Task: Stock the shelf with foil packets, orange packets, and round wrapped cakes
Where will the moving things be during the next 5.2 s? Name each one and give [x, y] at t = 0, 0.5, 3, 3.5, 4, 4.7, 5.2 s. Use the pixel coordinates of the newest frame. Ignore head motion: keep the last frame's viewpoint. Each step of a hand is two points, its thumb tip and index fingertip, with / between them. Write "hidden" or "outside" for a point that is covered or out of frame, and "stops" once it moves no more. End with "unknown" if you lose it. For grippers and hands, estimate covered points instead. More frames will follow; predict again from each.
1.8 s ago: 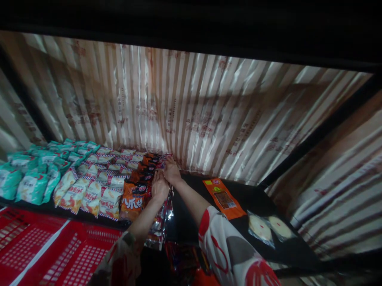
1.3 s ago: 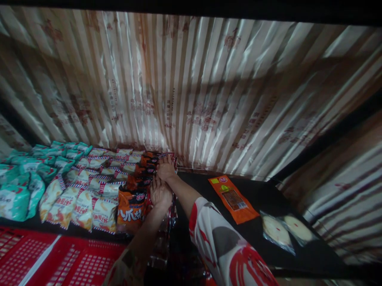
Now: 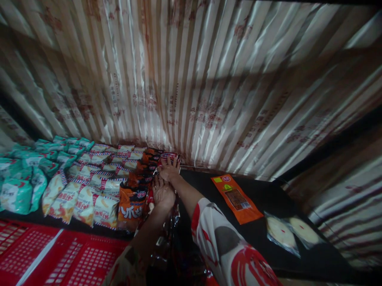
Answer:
left hand: [169, 186]/[166, 175] [168, 183]/[162, 174] outside/[195, 280] outside outside outside outside
right hand: [158, 167]/[161, 160] [163, 164]/[164, 161] [210, 273]/[211, 267] unknown

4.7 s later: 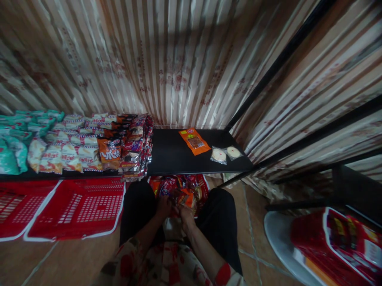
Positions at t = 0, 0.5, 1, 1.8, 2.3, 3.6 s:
red and silver foil packet: [175, 199] [176, 201] [174, 205] [170, 216] [176, 217] [167, 182]
left hand: [169, 202]/[170, 197] [173, 189]/[175, 192] [173, 188]/[174, 193] [170, 207]/[172, 200] [172, 211]/[177, 202] [162, 183]/[163, 182]

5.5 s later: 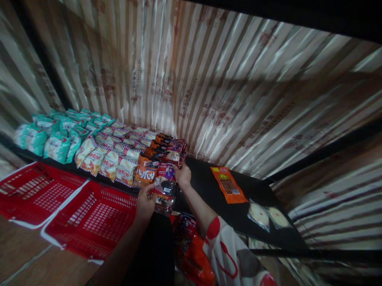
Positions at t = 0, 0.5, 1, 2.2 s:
right hand: [175, 166]/[176, 164] [175, 165]/[178, 162] [176, 165]/[179, 159] [183, 179]/[180, 174]

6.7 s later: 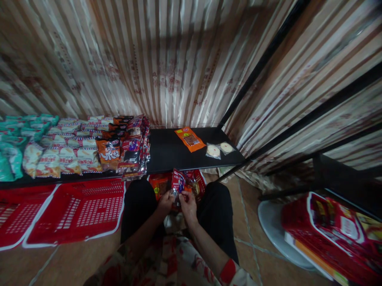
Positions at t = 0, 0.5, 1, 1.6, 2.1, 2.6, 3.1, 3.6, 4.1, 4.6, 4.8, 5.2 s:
red and silver foil packet: [177, 187] [176, 187] [170, 183] [159, 166] [147, 149] [139, 137] [136, 130] [135, 126] stops

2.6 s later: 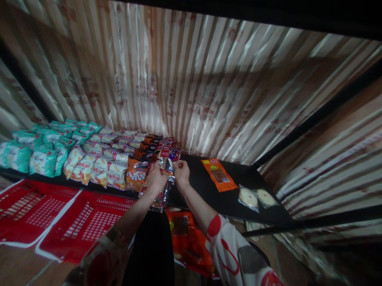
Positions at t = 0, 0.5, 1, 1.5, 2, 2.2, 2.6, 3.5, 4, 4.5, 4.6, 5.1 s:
red and silver foil packet: [149, 189] [149, 189] [149, 189] [149, 189] [149, 189] [149, 189] [149, 189] [149, 189] [149, 189] [159, 176] [158, 177] [156, 182]
red and silver foil packet: [168, 164] [166, 155] [165, 151] [165, 149] stops
left hand: [162, 171]/[159, 161] [162, 167]/[160, 160] [162, 170]/[159, 161] [162, 170]/[160, 161] [164, 165]/[160, 159] [164, 164]/[160, 158] [164, 163]/[160, 156] [162, 163]/[161, 156] [162, 163]/[161, 156] [164, 171]/[161, 163] [164, 173]/[161, 165] [163, 175]/[160, 168]
right hand: [175, 163]/[176, 163] [172, 157]/[173, 157] [170, 153]/[171, 152] [169, 151]/[170, 150] [168, 151]/[170, 149] [168, 150]/[171, 148] [167, 150]/[171, 144] [162, 153]/[161, 150] [162, 152]/[160, 149] [171, 159]/[170, 157] [170, 162]/[170, 160] [167, 168]/[169, 168]

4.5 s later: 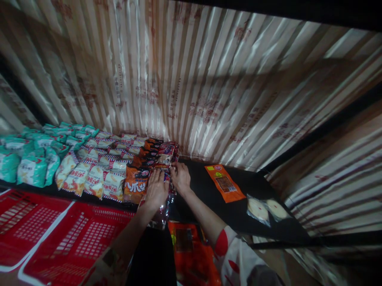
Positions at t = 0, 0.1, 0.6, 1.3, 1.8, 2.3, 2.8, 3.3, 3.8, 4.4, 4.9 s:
left hand: [166, 181]/[163, 172] [166, 183]/[162, 174] [164, 186]/[161, 177] [163, 189]/[160, 179] [163, 190]/[160, 179] [163, 190]/[161, 178] [163, 185]/[161, 175] [164, 182]/[161, 172] stops
right hand: [173, 167]/[172, 165] [173, 171]/[172, 168] [169, 177]/[171, 177] [167, 181]/[170, 181] [169, 182]/[170, 183] [171, 180]/[170, 181] [171, 174]/[169, 174] [171, 169]/[170, 169] [170, 168]/[170, 168] [172, 162]/[170, 163] [173, 161]/[171, 163]

